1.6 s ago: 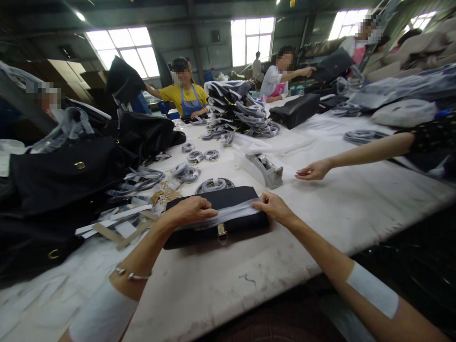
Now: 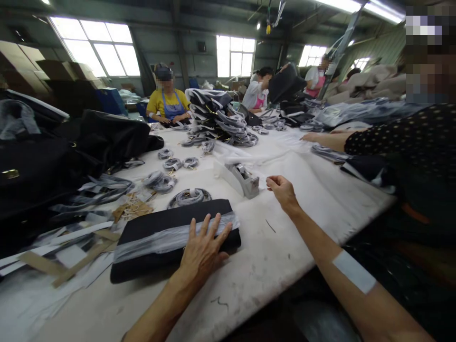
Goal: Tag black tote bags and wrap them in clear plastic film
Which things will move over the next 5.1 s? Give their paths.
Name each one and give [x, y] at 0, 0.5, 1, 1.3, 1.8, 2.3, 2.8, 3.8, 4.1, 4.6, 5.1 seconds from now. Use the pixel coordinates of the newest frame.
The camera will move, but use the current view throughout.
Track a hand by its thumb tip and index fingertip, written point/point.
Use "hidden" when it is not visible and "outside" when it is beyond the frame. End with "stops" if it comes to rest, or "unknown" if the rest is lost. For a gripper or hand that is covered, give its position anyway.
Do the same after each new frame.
right hand: [265, 179]/[266, 181] [246, 171]/[250, 174] [261, 188]/[263, 191] [260, 199]/[265, 202] [230, 218]/[241, 218] [237, 222]/[241, 217] [238, 224]/[238, 216] [256, 194]/[257, 194] [252, 174]/[255, 178] [261, 183]/[263, 185] [255, 201]/[259, 204]

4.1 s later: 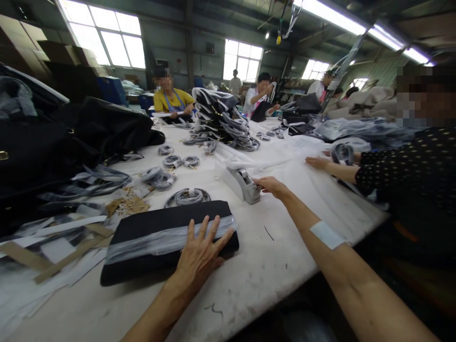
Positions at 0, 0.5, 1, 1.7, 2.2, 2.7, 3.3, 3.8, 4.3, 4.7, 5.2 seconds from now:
black tote bag: [170, 241] [172, 239] [173, 238] [174, 238] [174, 238] [177, 237] [182, 234] [183, 236] [186, 290] [197, 280] [198, 284]
left hand: [224, 261]/[233, 229] [224, 261]/[234, 230] [223, 259]/[234, 232] [223, 258]/[234, 233] [222, 259]/[234, 232] [225, 258]/[233, 230] [192, 247]/[184, 221] [111, 241]/[124, 238] outside/[102, 319] [108, 337]/[131, 293] [112, 311]/[135, 276]
right hand: [253, 180]/[256, 184] [262, 189]/[264, 191] [256, 208]/[259, 211] [235, 231]/[239, 229] [236, 229]/[243, 223] [226, 215]/[230, 205] [221, 209]/[225, 200] [224, 210]/[227, 207] [250, 271]/[243, 246] [257, 253]/[242, 246] [252, 234]/[236, 229]

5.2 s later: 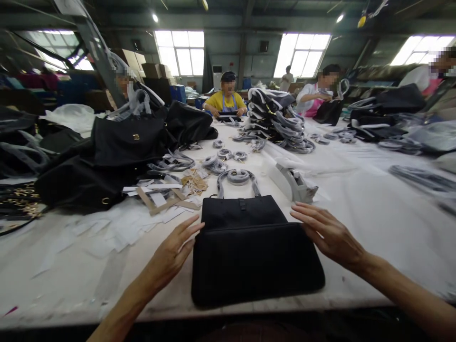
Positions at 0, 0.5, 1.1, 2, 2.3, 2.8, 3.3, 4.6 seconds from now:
black tote bag: [253, 250] [251, 253] [257, 254] [255, 240] [255, 238] [253, 231] [259, 228] [301, 247]
left hand: [194, 243]/[206, 227] [223, 220]/[224, 208] [228, 201]/[229, 198] [179, 203]/[185, 196] [175, 199]/[176, 201] [259, 233]/[264, 209] [262, 242]/[272, 223] [351, 266]/[355, 241]
right hand: [307, 228]/[290, 217] [248, 227]/[246, 230] [235, 208]/[235, 200] [234, 211]/[234, 202] [234, 211]/[233, 202] [237, 210]/[236, 203] [342, 189]/[337, 189] outside

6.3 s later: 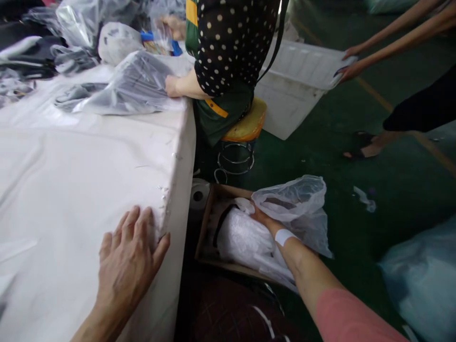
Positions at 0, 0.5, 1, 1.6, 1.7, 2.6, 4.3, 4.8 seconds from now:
left hand: [164, 233]/[149, 210] [160, 235]/[147, 212] [157, 234]/[146, 212] outside unknown

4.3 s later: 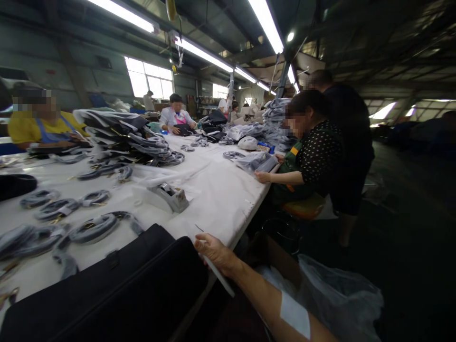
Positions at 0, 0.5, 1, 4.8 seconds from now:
black tote bag: [121, 293] outside outside hidden
white foam sheet: [217, 273] [191, 303] [213, 252] [148, 223]
right hand: [199, 239]/[197, 236] [183, 284]/[180, 271] [206, 238]/[208, 237] [145, 275]/[161, 264]

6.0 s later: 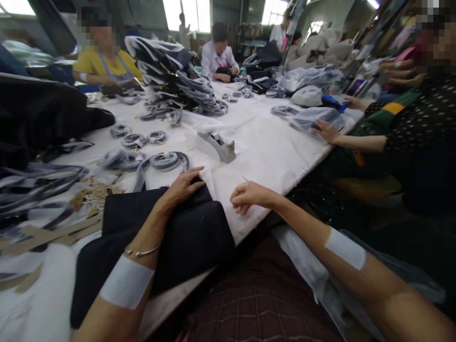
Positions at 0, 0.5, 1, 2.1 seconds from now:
black tote bag: [157, 242] [153, 242] [183, 209] [173, 215]
white foam sheet: [209, 182] [212, 183] [201, 170] [208, 169]
left hand: [205, 183]/[203, 184] [201, 177]/[202, 177] [197, 171]/[197, 172] [195, 169]/[194, 173]
right hand: [231, 205]/[231, 203] [224, 219]/[223, 219] [219, 211]/[222, 206] [217, 212]/[215, 212]

